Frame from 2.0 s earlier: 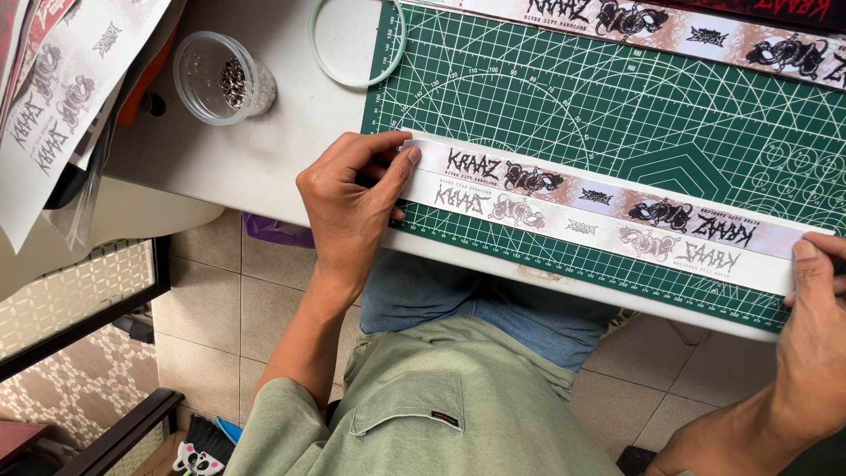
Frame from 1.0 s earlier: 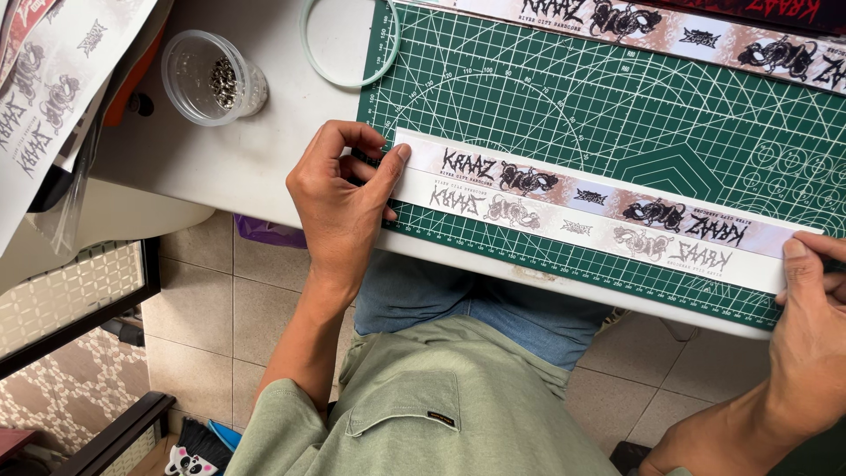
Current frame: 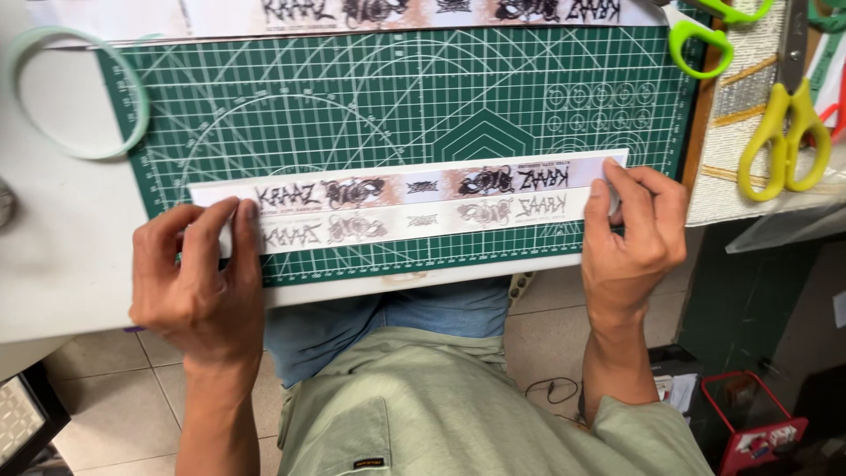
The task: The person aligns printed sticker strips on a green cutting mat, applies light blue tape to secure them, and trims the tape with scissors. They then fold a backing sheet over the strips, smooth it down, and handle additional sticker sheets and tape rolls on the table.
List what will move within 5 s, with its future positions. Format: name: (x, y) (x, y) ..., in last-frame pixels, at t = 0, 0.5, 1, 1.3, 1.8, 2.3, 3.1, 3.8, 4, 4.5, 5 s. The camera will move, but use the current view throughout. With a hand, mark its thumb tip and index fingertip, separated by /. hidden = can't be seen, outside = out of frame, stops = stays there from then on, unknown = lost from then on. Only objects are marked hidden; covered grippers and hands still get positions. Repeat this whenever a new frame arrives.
left hand: (241, 202)/(224, 204) (268, 246)/(222, 223) (318, 283)/(279, 234) (320, 275)/(279, 225) (318, 278)/(275, 230) (324, 266)/(283, 221) (344, 249)/(302, 201) (339, 249)/(295, 200) (334, 249)/(289, 203) (325, 248)/(290, 209) (327, 247)/(285, 207)
right hand: (600, 183)/(611, 165) (593, 189)/(607, 174) (587, 195)/(600, 181) (585, 195)/(596, 181) (582, 199)/(595, 185) (596, 200)/(604, 185) (609, 201)/(611, 176) (611, 194)/(610, 171) (607, 187)/(605, 173) (591, 183)/(601, 169) (595, 182)/(602, 170)

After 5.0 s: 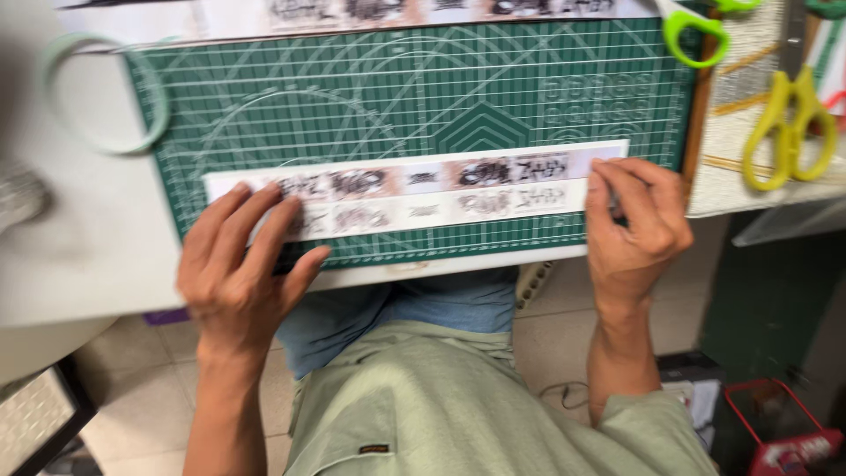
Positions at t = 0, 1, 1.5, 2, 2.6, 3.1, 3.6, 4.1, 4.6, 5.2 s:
white KRAAZ printed strip: (449, 3) (449, 3) (449, 3) (449, 3) (449, 3) (449, 3) (452, 8) (462, 123) (502, 186) (433, 203)
small green-handled scissors: (687, 16) (687, 16) (687, 16) outside (693, 11) (699, 59) stops
left hand: (330, 239)/(291, 200) (295, 196)/(266, 190) (173, 183)/(155, 166) (167, 187)/(157, 172) (170, 177)/(160, 165) (176, 175)/(160, 165) (186, 165)/(162, 147) (550, 148)/(528, 105) (242, 252)/(205, 232) (189, 235)/(187, 222)
right hand: (594, 174)/(600, 162) (596, 154)/(604, 149) (592, 153)/(601, 147) (628, 48)/(636, 18) outside (652, 11)/outside (659, 21)/(671, 13) (721, 129)/(733, 109) (717, 163)/(719, 158) (638, 191)/(641, 175)

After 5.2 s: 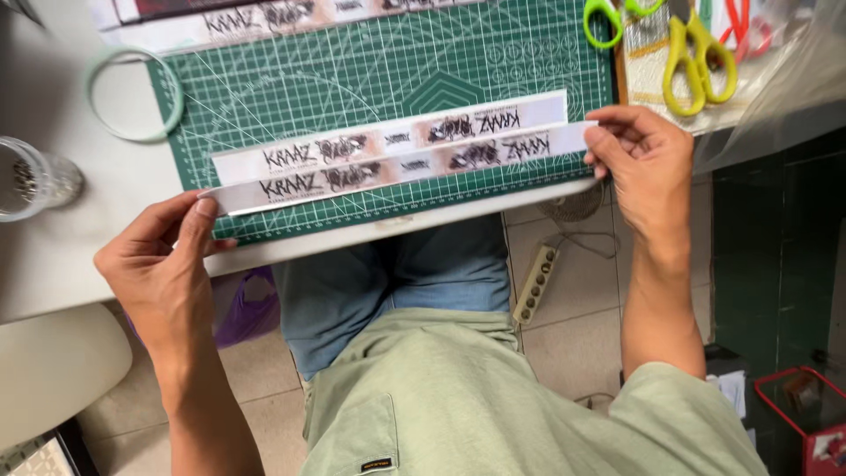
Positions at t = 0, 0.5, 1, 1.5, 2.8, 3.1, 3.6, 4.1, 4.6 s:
white KRAAZ printed strip: (415, 165) (401, 170) (397, 196) (399, 206) (399, 209) (398, 210) (396, 211) (398, 210) (401, 206)
left hand: (206, 198)/(204, 190) (213, 198)/(206, 190) (208, 213)/(200, 208) (208, 225)/(203, 224) (211, 230)/(206, 225) (211, 231)/(206, 228) (211, 233)/(205, 228) (211, 231)/(205, 226) (214, 225)/(208, 221)
right hand: (590, 130)/(590, 118) (569, 127)/(579, 113) (565, 147)/(577, 135) (565, 149)/(582, 143) (565, 151)/(585, 136) (565, 152)/(587, 137) (564, 153)/(586, 136) (563, 150)/(585, 133) (558, 147)/(569, 139)

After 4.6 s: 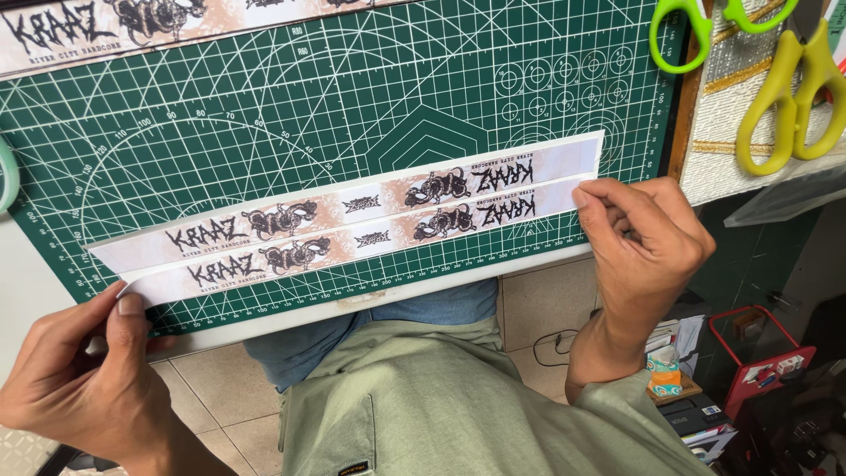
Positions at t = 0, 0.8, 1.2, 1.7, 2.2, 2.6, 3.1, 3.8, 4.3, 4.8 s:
white KRAAZ printed strip: (373, 238) (392, 220) (400, 206) (401, 207) (401, 207) (397, 207) (381, 208) (378, 217) (372, 232) (368, 230)
left hand: (129, 295)/(120, 290) (142, 279)/(132, 268) (146, 267)/(133, 252) (150, 265)/(129, 247) (151, 264)/(123, 242) (143, 266)/(130, 261) (141, 270)/(137, 266) (124, 299)/(137, 273) (117, 379)/(148, 275) (118, 384)/(149, 271)
right hand: (574, 189)/(589, 185) (585, 193)/(592, 185) (579, 202)/(585, 194) (585, 197)/(588, 188) (590, 189)/(589, 180) (594, 179)/(591, 169) (587, 172)/(594, 166) (585, 165)/(588, 167) (579, 182)/(584, 176) (589, 180)/(597, 168)

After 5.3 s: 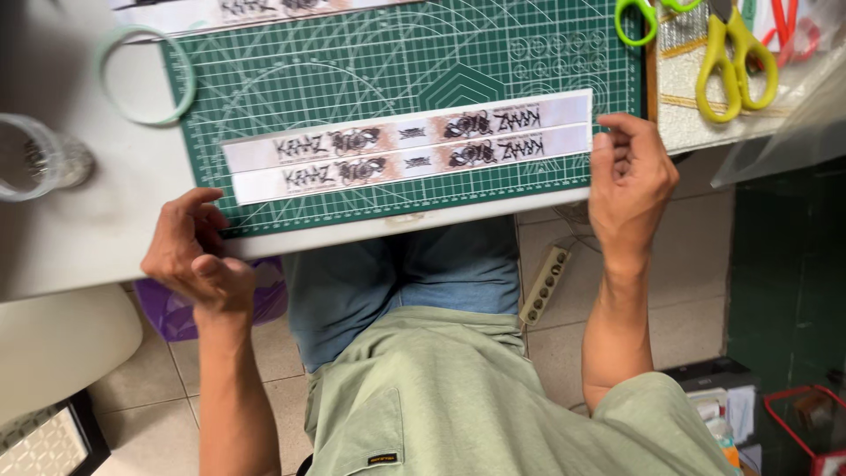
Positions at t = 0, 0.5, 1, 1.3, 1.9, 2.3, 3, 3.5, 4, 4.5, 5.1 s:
thin light blue tape roll: (145, 75) (145, 75) (145, 75) (145, 75) (145, 75) (143, 65) (248, 300) (261, 306) (277, 316) (275, 332) (258, 347)
left hand: (194, 257)/(217, 199) outside outside outside (150, 180)/(118, 152) (185, 81)/(178, 78) (294, 316)/(281, 305) (290, 333)/(280, 325) (295, 342)/(298, 336) (286, 334)/(300, 338) (252, 335)/(274, 341)
right hand: (604, 135)/(606, 123) (509, 271)/(503, 259) (430, 283)/(433, 272) (394, 295)/(397, 284) (404, 279)/(408, 270) (417, 277)/(418, 269) (359, 225)/(355, 185) (311, 215)/(319, 206) (289, 196)/(299, 187) (280, 134)/(288, 123) (309, 197)/(316, 188)

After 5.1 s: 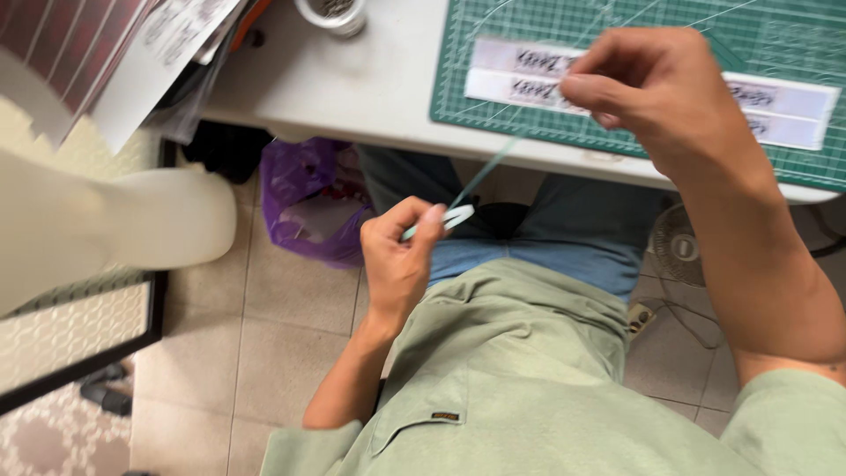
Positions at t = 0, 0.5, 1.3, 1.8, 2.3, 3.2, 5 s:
thin light blue tape roll: (439, 222) (444, 227) (437, 236) (430, 231) (414, 194) (366, 178) (372, 223)
left hand: (439, 209)/(445, 228) (432, 232)/(445, 240) (430, 244)/(438, 242) (415, 249)/(427, 248) (433, 228)/(436, 198) (319, 189)/(337, 155) (331, 194)/(352, 210)
right hand: (569, 85)/(571, 84) (600, 151)/(607, 167) (573, 184)/(576, 193) (583, 176)/(582, 183) (587, 258)/(594, 251) (593, 305)/(588, 299) unknown

